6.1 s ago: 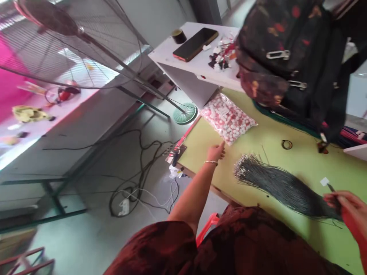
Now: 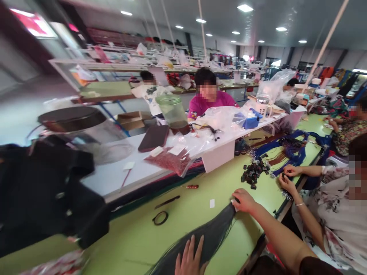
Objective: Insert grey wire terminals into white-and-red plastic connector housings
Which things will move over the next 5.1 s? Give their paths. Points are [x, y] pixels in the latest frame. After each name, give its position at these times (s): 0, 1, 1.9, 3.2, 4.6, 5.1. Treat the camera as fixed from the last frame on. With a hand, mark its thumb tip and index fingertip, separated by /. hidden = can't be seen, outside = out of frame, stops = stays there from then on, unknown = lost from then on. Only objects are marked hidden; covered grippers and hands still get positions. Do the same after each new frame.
large bundle of grey wires: [201, 241] [180, 247] [174, 247] [161, 259] stops
small black-handled knife: [167, 202] [167, 202] [191, 195] hidden hidden [224, 188]
right hand: [233, 204]/[232, 201] [228, 192]/[229, 193] [238, 209]/[235, 207] [237, 198]/[238, 198] [230, 187]/[231, 186] [235, 200]/[235, 202]

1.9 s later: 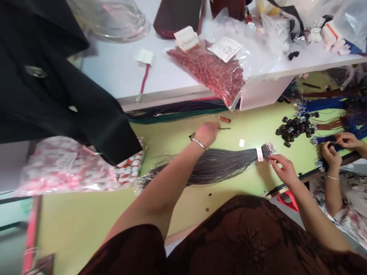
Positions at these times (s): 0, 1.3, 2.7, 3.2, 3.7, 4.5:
large bundle of grey wires: [209, 166] [198, 168] [198, 167] [198, 168] [199, 168] [195, 168]
small black-handled knife: [224, 128] hidden hidden [261, 136] stops
black tie strip with white label: [260, 154] [261, 157] [261, 155] [260, 157] [262, 159] [261, 170]
left hand: [220, 130]/[219, 132] [259, 162]/[262, 158] [259, 164]/[262, 159] [254, 158]/[258, 153] [254, 163]/[251, 156] [252, 170]/[255, 164]
right hand: [272, 162]/[268, 158] [270, 151]/[269, 150] [267, 137]/[265, 136] [264, 150]/[263, 151] [268, 155]/[268, 156] [271, 168]/[271, 169]

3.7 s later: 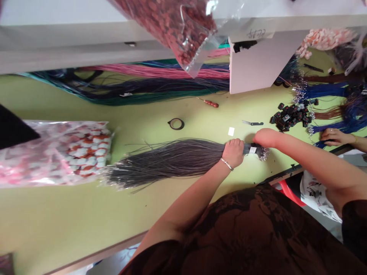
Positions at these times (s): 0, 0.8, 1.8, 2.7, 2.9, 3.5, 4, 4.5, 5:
large bundle of grey wires: [181, 159] [176, 159] [183, 159] [185, 153] [181, 150] [179, 150] [175, 150] [178, 147] [181, 147]
black tie strip with white label: [253, 150] [252, 161] [254, 164] [249, 149] [252, 145] [248, 136] [246, 131] [245, 137] [244, 146]
left hand: [244, 154]/[242, 146] [242, 161]/[245, 154] [244, 163]/[248, 153] [244, 148]/[243, 144] [242, 139]/[242, 137] [242, 140]/[244, 133] [244, 137]/[244, 133] [245, 135]/[245, 132] [242, 128]/[240, 120]
right hand: [261, 145]/[261, 146] [263, 159]/[263, 161] [258, 161]/[260, 162] [259, 165]/[260, 168] [261, 167]/[258, 172] [251, 142]/[251, 142] [254, 141]/[259, 139] unknown

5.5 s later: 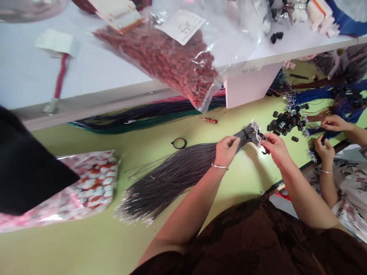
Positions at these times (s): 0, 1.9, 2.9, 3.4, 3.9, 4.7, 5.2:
large bundle of grey wires: [186, 167] [185, 163] [194, 162] [198, 152] [201, 151] [193, 133] [193, 133]
thin bundle of grey wires: hidden hidden hidden hidden hidden [213, 162] [200, 181]
left hand: [241, 138]/[241, 138] [220, 139]/[221, 142] [137, 192]/[139, 190] [139, 184]/[140, 180] [200, 195]/[207, 187] [216, 169]/[215, 161] [158, 158]/[182, 148]
right hand: [261, 142]/[262, 140] [260, 117]/[260, 118] [178, 177]/[170, 167] [176, 178]/[171, 164] [253, 134]/[250, 130] [254, 173]/[256, 167] [255, 219]/[248, 211]

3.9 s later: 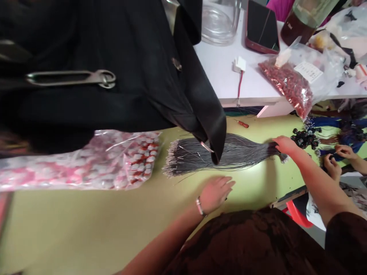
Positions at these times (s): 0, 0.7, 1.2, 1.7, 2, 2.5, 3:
large bundle of grey wires: [229, 151] [236, 135] stops
thin bundle of grey wires: hidden [240, 163] [241, 174] [228, 175] [228, 175] [234, 174] [230, 170]
left hand: [229, 191]/[235, 184] [244, 169]/[243, 162] [211, 149]/[230, 144] [189, 150]/[191, 149] [186, 151]/[188, 153] [173, 156]/[180, 154] [177, 188]/[177, 191]
right hand: [276, 146]/[273, 141] [276, 180]/[276, 175] [287, 216]/[279, 209] [276, 188]/[271, 184] [280, 188]/[276, 185] [285, 189]/[281, 184] [287, 166]/[285, 163]

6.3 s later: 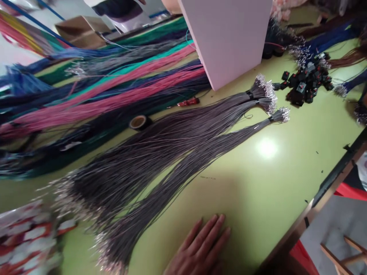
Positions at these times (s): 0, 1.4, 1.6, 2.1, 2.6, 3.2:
thin bundle of grey wires: [189, 167] [189, 167] [189, 167] [189, 167] [172, 181] [168, 198]
left hand: [219, 255]/[230, 232] [227, 249]/[229, 219] [229, 250]/[228, 216] [226, 247]/[224, 216] [206, 257]/[211, 235] [207, 262]/[210, 238]

